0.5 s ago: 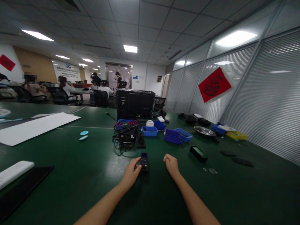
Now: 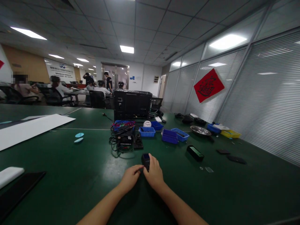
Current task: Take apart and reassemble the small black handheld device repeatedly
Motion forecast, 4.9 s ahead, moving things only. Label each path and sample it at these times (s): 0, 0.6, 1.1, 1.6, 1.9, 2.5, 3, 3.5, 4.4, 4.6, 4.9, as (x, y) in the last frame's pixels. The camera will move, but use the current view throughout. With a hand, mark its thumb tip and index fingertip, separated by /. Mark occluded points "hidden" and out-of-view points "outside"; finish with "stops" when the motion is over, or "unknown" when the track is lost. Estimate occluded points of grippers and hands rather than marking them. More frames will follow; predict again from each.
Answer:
black handheld device casing: (146, 162) (165, 155) (169, 154) (169, 157) (169, 158) (173, 152) (161, 151) (156, 159) stops
left hand: (140, 172)/(146, 167) (141, 173)/(145, 170) (141, 173)/(144, 171) (141, 173)/(145, 171) (141, 173)/(145, 171) (141, 173)/(145, 172) (140, 173)/(145, 172) (144, 169)/(148, 167) (151, 171)/(153, 161) (154, 173)/(155, 159) (155, 173)/(156, 166)
right hand: (146, 167)/(149, 154) (164, 158)/(170, 150) (166, 155)/(175, 151) (187, 147)/(183, 152) (174, 151)/(176, 152) (173, 154)/(177, 155) (162, 155)/(166, 146) (158, 157)/(160, 158) (159, 157)/(159, 160) (160, 155)/(159, 162) (169, 153)/(170, 152)

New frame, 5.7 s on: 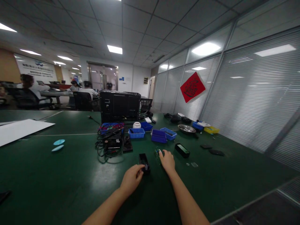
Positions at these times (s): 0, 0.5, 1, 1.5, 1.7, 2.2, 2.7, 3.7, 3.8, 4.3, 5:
black handheld device casing: (144, 163) (144, 163) (145, 163) (147, 163) (145, 166) (144, 170) (143, 169) (143, 170) (143, 170) (144, 169) (143, 163)
green circuit board with small screen: (159, 155) (158, 154) (159, 153) (156, 155) (151, 159) (151, 160) (150, 153) (146, 163) (146, 163) (144, 165) (143, 161)
left hand: (141, 173)/(145, 168) (141, 175)/(145, 167) (142, 176)/(145, 167) (138, 173)/(142, 163) (138, 171)/(134, 155) (139, 176)/(138, 161) (139, 175)/(139, 163) (139, 174)/(139, 163) (139, 174)/(139, 163) (139, 175)/(138, 159) (134, 168)/(132, 157)
right hand: (161, 152)/(163, 150) (158, 155)/(160, 152) (160, 153)/(164, 151) (157, 158)/(157, 152) (153, 163)/(151, 155) (153, 164)/(152, 157) (154, 156)/(153, 152) (149, 167)/(148, 159) (149, 167)/(148, 160) (148, 170)/(146, 162) (146, 168)/(147, 161)

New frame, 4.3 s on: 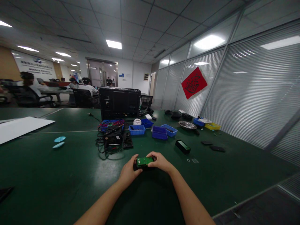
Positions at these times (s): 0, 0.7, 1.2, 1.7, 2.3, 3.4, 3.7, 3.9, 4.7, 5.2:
black handheld device casing: (144, 166) (143, 160) (154, 153) (149, 153) (149, 153) (142, 159) (137, 161) (136, 160) (114, 170) (70, 172)
green circuit board with small screen: (145, 161) (143, 157) (155, 150) (145, 153) hidden hidden hidden hidden hidden hidden
left hand: (140, 171)/(138, 155) (135, 164)/(133, 154) (135, 165)/(133, 154) (135, 164)/(133, 154) (133, 162)/(132, 154) (138, 166)/(137, 157) (141, 167)/(135, 154) (138, 166)/(132, 154) (116, 177)/(109, 165) (72, 175)/(61, 168)
right hand: (149, 166)/(147, 158) (147, 164)/(148, 158) (156, 151)/(159, 153) (149, 158)/(152, 152) (150, 159)/(151, 150) (146, 159)/(145, 153) (145, 159)/(141, 162) (149, 156)/(145, 160) (158, 152)/(156, 156) (157, 153)/(155, 156)

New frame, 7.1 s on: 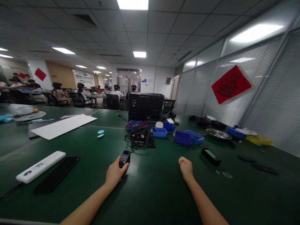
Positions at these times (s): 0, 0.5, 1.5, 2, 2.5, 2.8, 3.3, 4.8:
black handheld device casing: (124, 159) (149, 159) (163, 158) (167, 157) (174, 157) (177, 159) (178, 157) (178, 156)
green circuit board with small screen: hidden hidden hidden (162, 157) (171, 156) (177, 156) (178, 155) hidden
left hand: (127, 163)/(121, 156) (153, 166)/(147, 157) (152, 166)/(154, 159) (153, 166)/(154, 159) stops
right hand: (182, 165)/(180, 165) (179, 164)/(176, 166) (167, 160)/(167, 156) (167, 160)/(172, 153) (175, 158)/(177, 156) (181, 156)/(182, 157) (177, 159)/(182, 157) (179, 161)/(180, 154)

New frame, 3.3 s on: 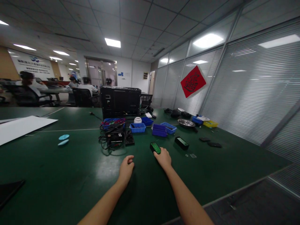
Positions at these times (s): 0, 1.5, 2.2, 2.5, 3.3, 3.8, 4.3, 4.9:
black handheld device casing: (156, 149) (156, 148) (155, 147) (160, 147) (154, 145) (149, 153) (145, 158) (144, 160)
left hand: (132, 164)/(133, 157) (133, 162)/(135, 156) (134, 163)/(137, 156) (133, 164)/(136, 158) (134, 164)/(136, 158) (135, 164)/(137, 158) (137, 163)/(138, 157) (143, 169)/(144, 163)
right hand: (155, 152)/(159, 148) (157, 153)/(158, 146) (156, 151)/(158, 144) (160, 150)/(166, 145) (157, 147)/(159, 144) (150, 154)/(152, 149) (151, 151)/(151, 154) (165, 146)/(166, 148)

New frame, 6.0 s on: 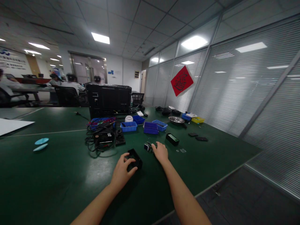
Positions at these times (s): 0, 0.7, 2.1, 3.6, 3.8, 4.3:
black handheld device casing: (135, 159) (135, 158) (138, 161) (130, 157) (128, 156) (122, 156)
green circuit board with small screen: (149, 147) (145, 151) (140, 154) (128, 157) (124, 157) hidden
left hand: (134, 167)/(135, 162) (134, 165)/(127, 150) (134, 165)/(132, 155) (131, 161)/(127, 150) (125, 158)/(124, 154) (122, 160)/(119, 149)
right hand: (153, 145)/(155, 144) (146, 155)/(146, 148) (145, 158)/(142, 150) (136, 158)/(133, 156) (137, 156)/(135, 154) (139, 156)/(137, 155)

